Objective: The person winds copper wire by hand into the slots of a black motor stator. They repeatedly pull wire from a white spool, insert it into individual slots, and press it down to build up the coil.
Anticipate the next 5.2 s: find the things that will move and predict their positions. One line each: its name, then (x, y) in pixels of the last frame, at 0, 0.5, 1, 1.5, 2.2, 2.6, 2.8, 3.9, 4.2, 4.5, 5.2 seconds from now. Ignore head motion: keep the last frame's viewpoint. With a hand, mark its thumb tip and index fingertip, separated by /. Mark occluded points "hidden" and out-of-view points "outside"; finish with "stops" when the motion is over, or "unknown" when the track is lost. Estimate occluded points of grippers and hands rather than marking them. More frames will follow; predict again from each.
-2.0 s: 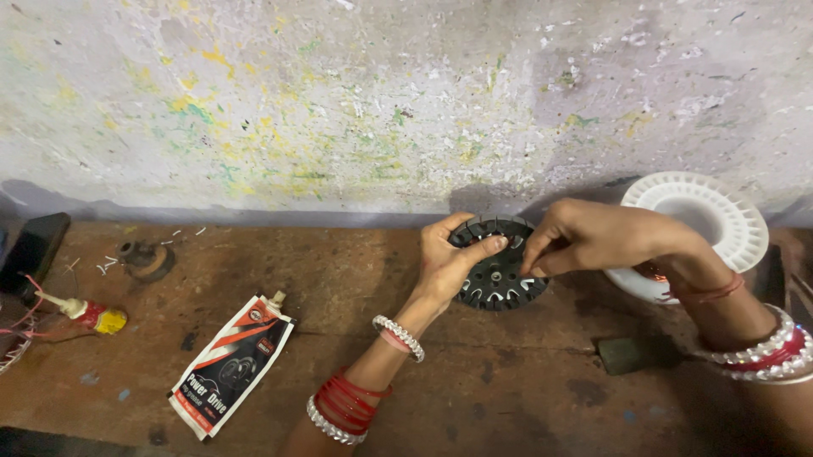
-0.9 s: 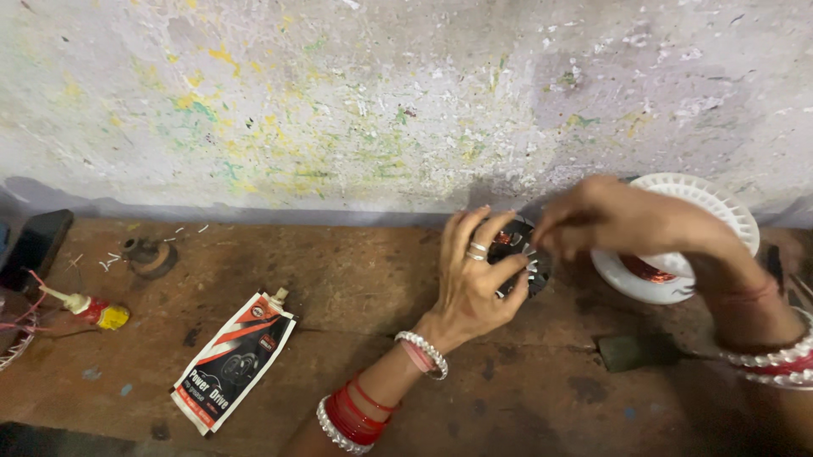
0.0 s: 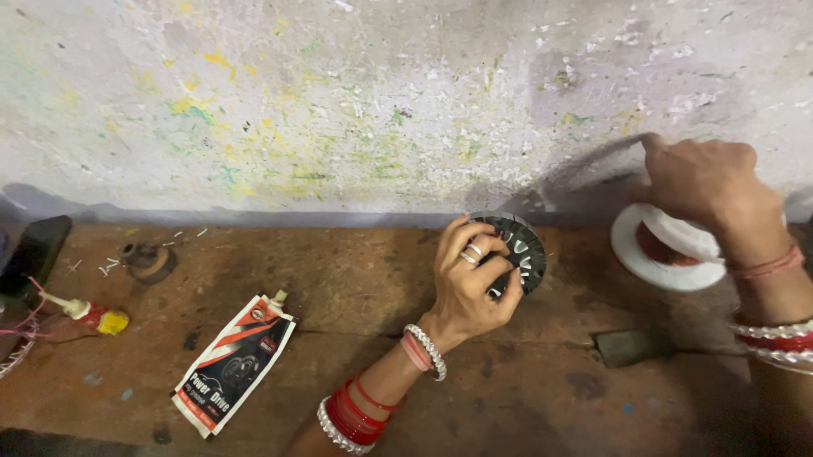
left hand: (516, 269)/(507, 268) (503, 258)/(497, 258) (488, 244)/(477, 252) (478, 241)/(469, 253) (472, 236)/(453, 216) (472, 236)/(451, 206) (469, 241)/(472, 207) (478, 232)/(473, 220) (486, 237)/(476, 218) (485, 237)/(478, 214) (485, 236)/(483, 225)
right hand: (623, 205)/(662, 152) (537, 240)/(529, 225) (486, 208)/(485, 202) (481, 207)/(481, 205) (500, 216)/(496, 217) (506, 229)/(499, 227) (507, 227)/(498, 226) (522, 262)/(500, 251) (519, 263)/(502, 254) (517, 266)/(501, 256) (518, 268)/(495, 259)

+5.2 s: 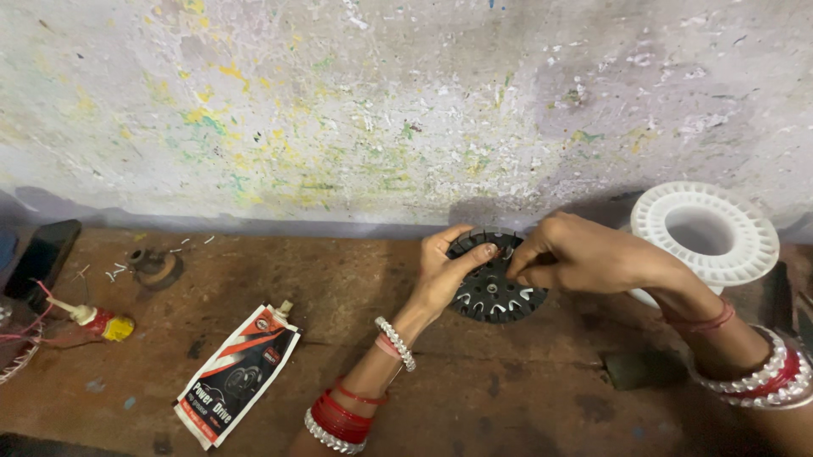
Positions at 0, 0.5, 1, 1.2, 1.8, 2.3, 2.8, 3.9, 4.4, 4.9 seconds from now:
white spool of copper wire: (694, 245) (694, 245) (694, 245) (694, 245) (703, 257) (724, 247) (723, 256) stops
left hand: (493, 249)/(491, 238) (490, 246)/(488, 243) (495, 250)/(483, 227) (503, 272)/(509, 264) (524, 288)/(514, 288) (510, 282)/(500, 277) (492, 262)/(487, 268) (487, 254)/(464, 240) (492, 258)/(477, 217) (486, 256)/(484, 238)
right hand: (527, 284)/(504, 273) (535, 282)/(505, 277) (532, 288)/(504, 284) (534, 274)/(517, 269) (645, 254)/(657, 194) (678, 254)/(702, 205) (531, 235)/(526, 232) (502, 230)/(501, 230) (501, 237)/(500, 235) (520, 219)/(526, 213)

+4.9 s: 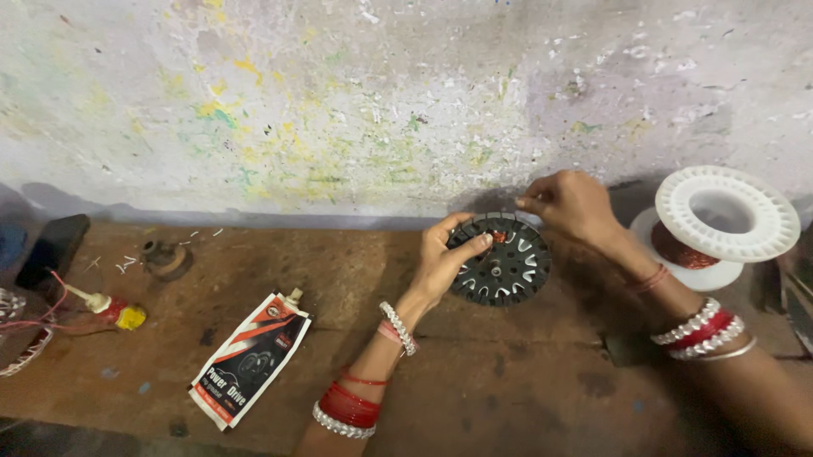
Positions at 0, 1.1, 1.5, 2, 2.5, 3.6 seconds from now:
left hand: (489, 239)/(486, 223) (488, 237)/(482, 220) (486, 239)/(474, 204) (449, 221)/(452, 206) (431, 217)/(435, 198) (495, 244)/(494, 238)
right hand: (520, 206)/(525, 200) (546, 274)/(517, 264) (542, 288)/(510, 275) (535, 275)/(518, 267) (537, 280)/(519, 269) (506, 184)/(507, 181)

